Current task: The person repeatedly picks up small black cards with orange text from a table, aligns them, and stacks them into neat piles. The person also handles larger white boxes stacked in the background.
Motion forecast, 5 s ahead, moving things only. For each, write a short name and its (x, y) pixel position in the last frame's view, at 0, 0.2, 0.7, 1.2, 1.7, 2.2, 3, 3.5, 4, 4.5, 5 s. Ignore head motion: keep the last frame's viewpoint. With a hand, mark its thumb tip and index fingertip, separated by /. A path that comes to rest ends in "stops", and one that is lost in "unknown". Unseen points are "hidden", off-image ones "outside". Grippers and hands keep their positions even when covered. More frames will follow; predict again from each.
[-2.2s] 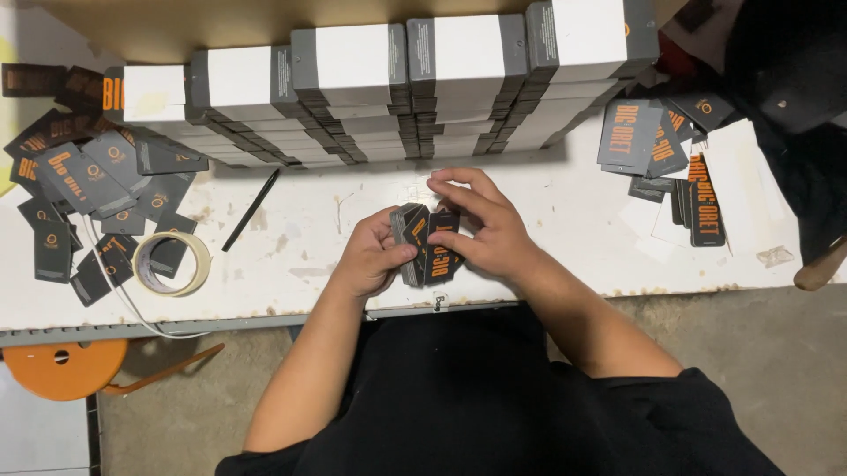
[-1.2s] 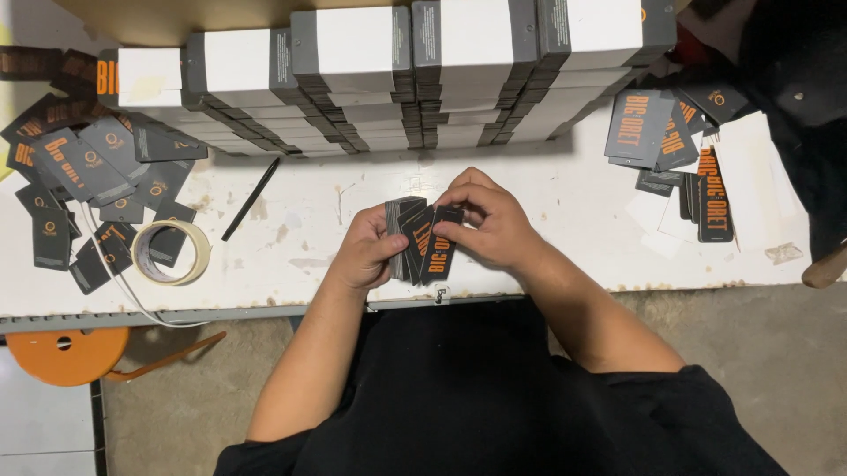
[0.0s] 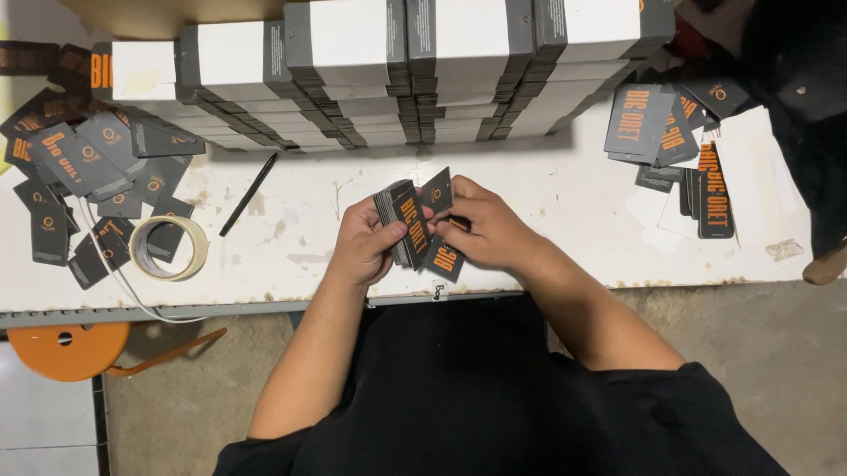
stack of black cards with orange text: (402, 225) (405, 232) (405, 223) (398, 220) (388, 214) (385, 214) (396, 217) (404, 221) (406, 223) (397, 216) (387, 214)
black card with orange text: (638, 122) (638, 122) (638, 122) (638, 122) (638, 122) (638, 122) (638, 122) (648, 117) (676, 114) (581, 175) (390, 212)
left hand: (411, 229)/(417, 200) (409, 234)/(422, 208) (419, 230)/(419, 198) (407, 220)/(405, 200) (389, 214)/(393, 179) (387, 212)/(385, 188) (405, 212)/(400, 196) (409, 216)/(408, 199) (414, 221)/(411, 196) (403, 214)/(402, 187) (390, 209)/(392, 191)
right hand: (435, 224)/(429, 222) (432, 226)/(428, 237) (423, 230)/(435, 182) (417, 218)/(414, 221) (454, 202)/(444, 180) (423, 224)/(430, 205) (419, 233)/(419, 222) (628, 150)/(657, 131) (657, 144)/(701, 113) (593, 201)/(621, 182) (419, 237)/(409, 212)

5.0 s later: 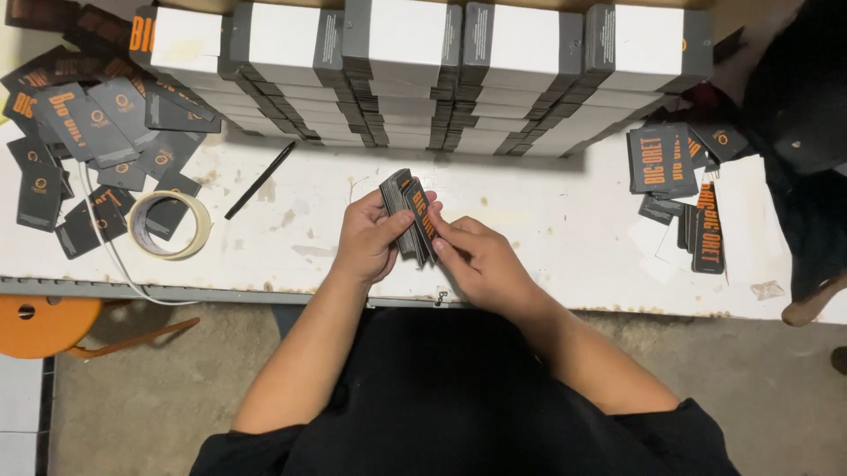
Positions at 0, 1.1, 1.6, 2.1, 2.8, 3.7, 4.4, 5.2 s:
stack of black cards with orange text: (410, 217) (423, 224) (423, 230) (446, 239) (454, 227) (416, 199) (425, 227) (428, 225)
black card with orange text: (652, 159) (675, 162) (528, 243) (459, 242) hidden hidden hidden hidden
left hand: (418, 212)/(419, 195) (431, 225)/(432, 204) (431, 231)/(436, 201) (461, 243)/(460, 211) (463, 228)/(468, 197) (432, 200)/(419, 168) (439, 214)/(444, 201) (444, 215)/(440, 209)
right hand: (438, 243)/(430, 218) (657, 188)/(708, 169) (542, 233)/(551, 201) (457, 235)/(472, 195) (642, 183)/(676, 177) (427, 234)/(434, 206) (411, 286)/(452, 243) (414, 281)/(439, 166)

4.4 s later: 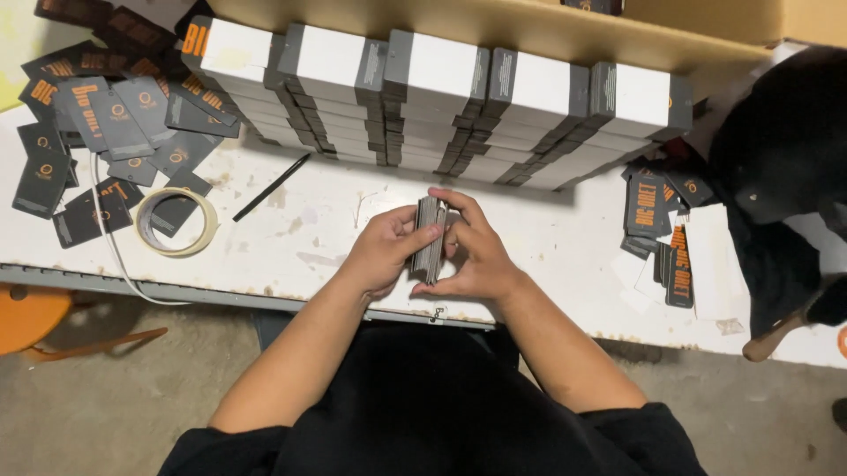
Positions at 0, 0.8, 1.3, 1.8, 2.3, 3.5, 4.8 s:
stack of black cards with orange text: (429, 239) (432, 238) (441, 251) (418, 221) (437, 217) (453, 231) (449, 236)
left hand: (444, 228)/(447, 217) (448, 229)/(442, 225) (467, 228)/(461, 226) (438, 208)/(427, 194) (453, 209)/(417, 186) (459, 245)/(453, 216) (433, 237)/(447, 228)
right hand: (412, 295)/(453, 256) (414, 290)/(448, 184) (419, 297)/(436, 203) (413, 261)/(445, 201) (443, 238)/(449, 217) (459, 249)/(471, 205) (470, 239)/(465, 240)

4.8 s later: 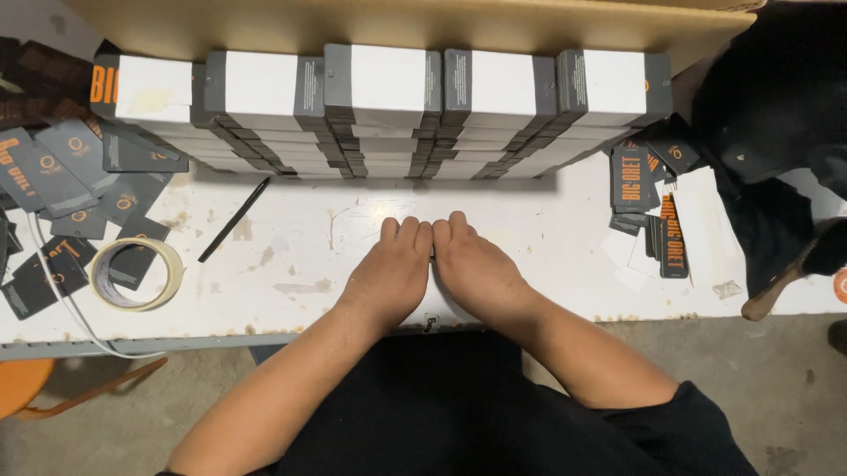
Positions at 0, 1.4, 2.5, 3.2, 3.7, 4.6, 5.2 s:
stack of black cards with orange text: (431, 249) (429, 248) (424, 243) (425, 230) (417, 229) (413, 231) (410, 238)
left hand: (414, 253)/(428, 238) (419, 256)/(407, 247) (408, 254)/(407, 242) (404, 236)/(411, 216) (412, 253)/(404, 211) (456, 288)/(454, 282) (435, 227)/(416, 221)
right hand: (453, 250)/(448, 250) (436, 262)/(445, 221) (432, 254)/(434, 232) (429, 241)/(434, 220) (425, 242)/(431, 216) (426, 245)/(433, 218) (412, 254)/(429, 242)

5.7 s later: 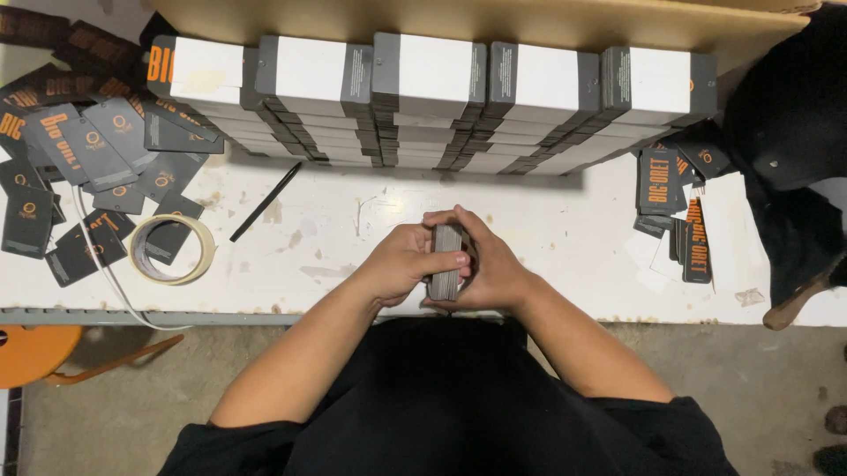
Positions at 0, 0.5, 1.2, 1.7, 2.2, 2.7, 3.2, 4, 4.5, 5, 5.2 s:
stack of black cards with orange text: (446, 260) (443, 254) (438, 245) (432, 236) (435, 230) (433, 229) (432, 230) (414, 228) stops
left hand: (466, 260)/(465, 252) (465, 269)/(462, 234) (451, 254)/(458, 230) (438, 241)/(448, 222) (441, 237)/(441, 210) (444, 244)/(440, 208) (444, 245)/(440, 209) (430, 236)/(431, 211) (435, 235)/(432, 209) (437, 238)/(432, 206) (426, 234)/(425, 201)
right hand: (422, 303)/(448, 203) (422, 286)/(441, 204) (416, 289)/(437, 198) (445, 224)/(438, 196) (458, 220)/(460, 215) (455, 219)/(456, 217) (454, 220)/(452, 215) (489, 204)/(481, 205) (491, 200)/(485, 200) (471, 213)/(467, 208) (471, 215)/(462, 196)

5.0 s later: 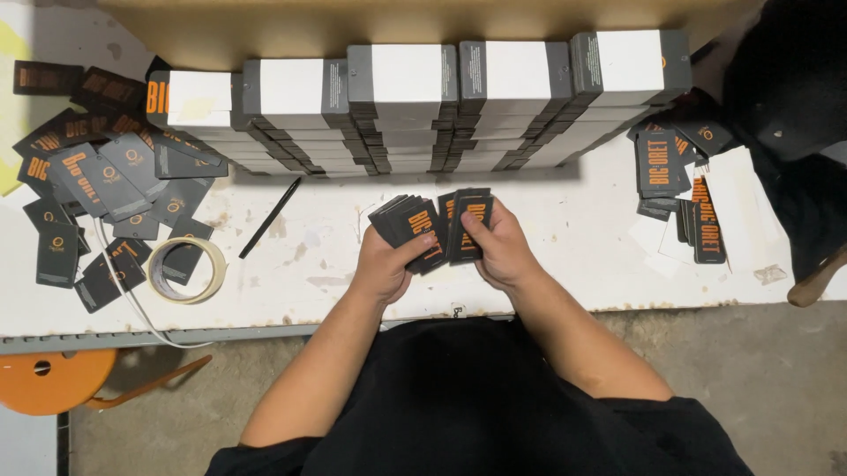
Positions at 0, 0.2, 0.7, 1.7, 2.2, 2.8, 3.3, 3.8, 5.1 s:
stack of black cards with orange text: (409, 231) (411, 230) (409, 227) (389, 233) (231, 251) (399, 249) (405, 235) (420, 242) (416, 243)
black card with orange text: hidden hidden (422, 224) (393, 232) (259, 210) (154, 188) stops
small bunch of black cards: (466, 225) (469, 228) (470, 225) (462, 223) (457, 228) (464, 234) (463, 233) (442, 242) (458, 237)
left hand: (433, 238)/(426, 208) (422, 235)/(419, 204) (431, 239)/(424, 204) (411, 234)/(403, 210) (250, 226)/(235, 227) (396, 239)/(400, 230) (403, 233)/(406, 209) (432, 255)/(437, 219) (436, 245)/(424, 223)
right hand: (464, 211)/(461, 207) (463, 213)/(454, 195) (467, 213)/(459, 208) (474, 209)/(461, 207) (455, 219)/(440, 211) (459, 225)/(444, 215) (456, 220)/(442, 207) (433, 235)/(436, 192) (449, 225)/(448, 219)

